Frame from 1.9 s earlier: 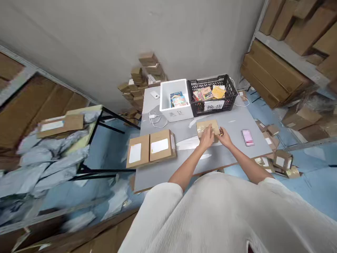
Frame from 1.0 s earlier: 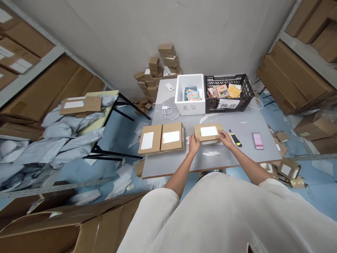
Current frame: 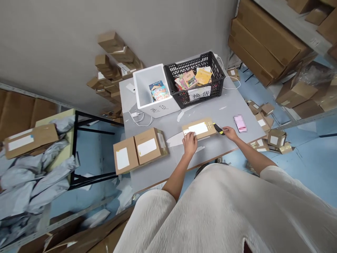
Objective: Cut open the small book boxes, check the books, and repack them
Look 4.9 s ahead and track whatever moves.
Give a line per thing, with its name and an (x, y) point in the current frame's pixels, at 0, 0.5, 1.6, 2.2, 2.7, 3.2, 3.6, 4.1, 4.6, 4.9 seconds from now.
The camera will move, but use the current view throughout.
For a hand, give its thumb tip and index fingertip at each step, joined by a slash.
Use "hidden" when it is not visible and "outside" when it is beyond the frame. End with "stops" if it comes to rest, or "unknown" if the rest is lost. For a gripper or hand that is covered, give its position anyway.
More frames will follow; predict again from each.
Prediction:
black and yellow utility knife: (219, 129) (216, 128) (221, 115) (199, 127) (198, 129) (199, 128) (204, 125) (219, 119) (226, 121) (223, 127)
left hand: (195, 138)/(196, 133) (195, 138)/(195, 133) (193, 142)/(196, 136) (192, 145)/(194, 135) (193, 145)/(194, 136) (192, 144)/(193, 136) (193, 140)/(192, 133) (193, 137)/(191, 132) (204, 134)/(202, 126) (209, 134)/(207, 126)
right hand: (224, 132)/(222, 129) (220, 133)/(219, 130) (218, 120)/(219, 120) (198, 130)/(198, 128) (198, 131)/(198, 130) (200, 129)/(201, 129) (207, 126)/(207, 125) (222, 119)/(221, 120) (230, 122)/(229, 123) (225, 129)/(225, 132)

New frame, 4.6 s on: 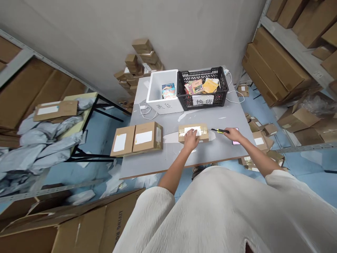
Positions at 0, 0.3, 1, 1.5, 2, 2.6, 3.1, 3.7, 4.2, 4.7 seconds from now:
black and yellow utility knife: (221, 131) (217, 136) (215, 132) (214, 129) (214, 132) (218, 136) (217, 134) (216, 135) (219, 130) (207, 125)
left hand: (197, 138)/(197, 131) (203, 140)/(203, 132) (203, 141)/(202, 132) (202, 141)/(202, 133) (203, 140)/(202, 132) (203, 140)/(203, 130) (199, 132)/(201, 124) (200, 133)/(202, 124) (200, 134)/(202, 124) (194, 140)/(193, 133)
right hand: (224, 133)/(224, 133) (218, 138)/(218, 141) (217, 133)/(217, 135) (215, 130)/(215, 130) (215, 133)/(218, 135) (216, 135)/(220, 139) (218, 136)/(216, 133) (216, 137)/(214, 132) (220, 133)/(219, 127) (207, 128)/(207, 126)

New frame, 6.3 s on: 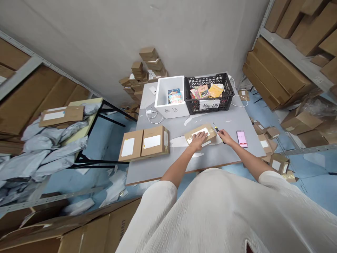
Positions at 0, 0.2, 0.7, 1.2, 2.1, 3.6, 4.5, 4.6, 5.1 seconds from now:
small taped cardboard box with white labels: (201, 136) (198, 136) (196, 138) (197, 138) (197, 139) (197, 138) (207, 144) (207, 144) (207, 141)
black and yellow utility knife: (219, 134) (218, 138) (219, 136) (215, 134) (217, 141) (222, 135) (222, 130) (223, 131) (224, 136)
left hand: (201, 147)/(208, 134) (202, 144)/(207, 133) (205, 145)/(208, 135) (205, 146)/(208, 136) (205, 146)/(208, 136) (204, 137)/(203, 131) (199, 141)/(193, 135) (198, 140)/(192, 134) unknown
right hand: (217, 132)/(219, 133) (213, 135)/(216, 137) (219, 138)/(220, 138) (217, 135)/(216, 134) (216, 142)/(219, 143) (223, 138)/(222, 132) (220, 132)/(222, 132) (221, 133)/(223, 133) (222, 137)/(223, 137)

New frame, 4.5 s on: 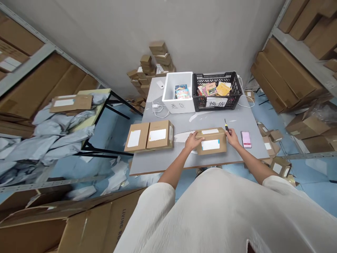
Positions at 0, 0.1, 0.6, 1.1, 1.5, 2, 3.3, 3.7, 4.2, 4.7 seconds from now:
small taped cardboard box with white labels: (211, 141) (211, 141) (211, 138) (211, 136) (210, 137) (209, 130) stops
black and yellow utility knife: (227, 129) (228, 130) (228, 135) (229, 134) (228, 132) (217, 125) (209, 125) (212, 125) (221, 124) (230, 124)
right hand: (225, 131)/(226, 130) (226, 131)/(228, 131) (226, 135)/(228, 136) (227, 135)/(227, 135) (227, 130)/(227, 130) (219, 126)/(217, 126) (208, 126)/(209, 127) (212, 126)/(212, 127) (223, 125)/(222, 126) (230, 125)/(231, 126)

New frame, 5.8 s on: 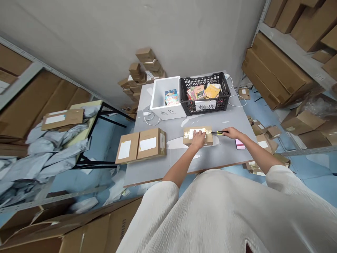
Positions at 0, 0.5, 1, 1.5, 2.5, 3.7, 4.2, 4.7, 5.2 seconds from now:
black and yellow utility knife: (220, 133) (217, 137) (221, 140) (219, 139) (222, 133) (213, 133) stops
left hand: (205, 143)/(205, 135) (203, 143)/(204, 135) (204, 144)/(204, 132) (201, 136)/(203, 128) (201, 136)/(203, 128) (198, 141)/(197, 135) (209, 140)/(204, 131) (201, 148)/(208, 136) (204, 145)/(205, 136)
right hand: (222, 134)/(221, 134) (218, 138)/(218, 141) (218, 139)/(221, 141) (219, 140)/(218, 138) (224, 136)/(223, 132) (212, 135)/(212, 135) (214, 137)/(215, 137) (214, 136)/(215, 135) (214, 135)/(216, 139)

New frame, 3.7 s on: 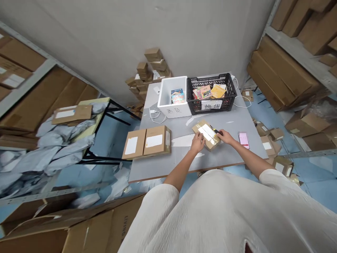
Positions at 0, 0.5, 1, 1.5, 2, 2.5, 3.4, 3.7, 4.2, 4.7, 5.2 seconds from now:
black and yellow utility knife: (218, 132) (219, 134) (220, 131) (219, 133) (223, 134) (223, 134) (225, 139) (226, 135) (224, 139) (224, 138) (226, 137)
left hand: (203, 140)/(203, 134) (215, 138)/(210, 130) (206, 147)/(213, 135) (209, 144)/(210, 135) (209, 144)/(210, 136) (208, 144)/(210, 136) (208, 144)/(211, 136) (209, 139)/(210, 129) (206, 135)/(209, 128) stops
right hand: (217, 134)/(217, 134) (219, 136)/(220, 136) (219, 135)/(220, 134) (220, 134)/(221, 138) (226, 133)/(225, 134) (225, 134)/(223, 135) (229, 139)/(227, 140) (226, 135)/(226, 136) (226, 142)/(224, 137) (224, 140)/(222, 135) (227, 139)/(225, 135)

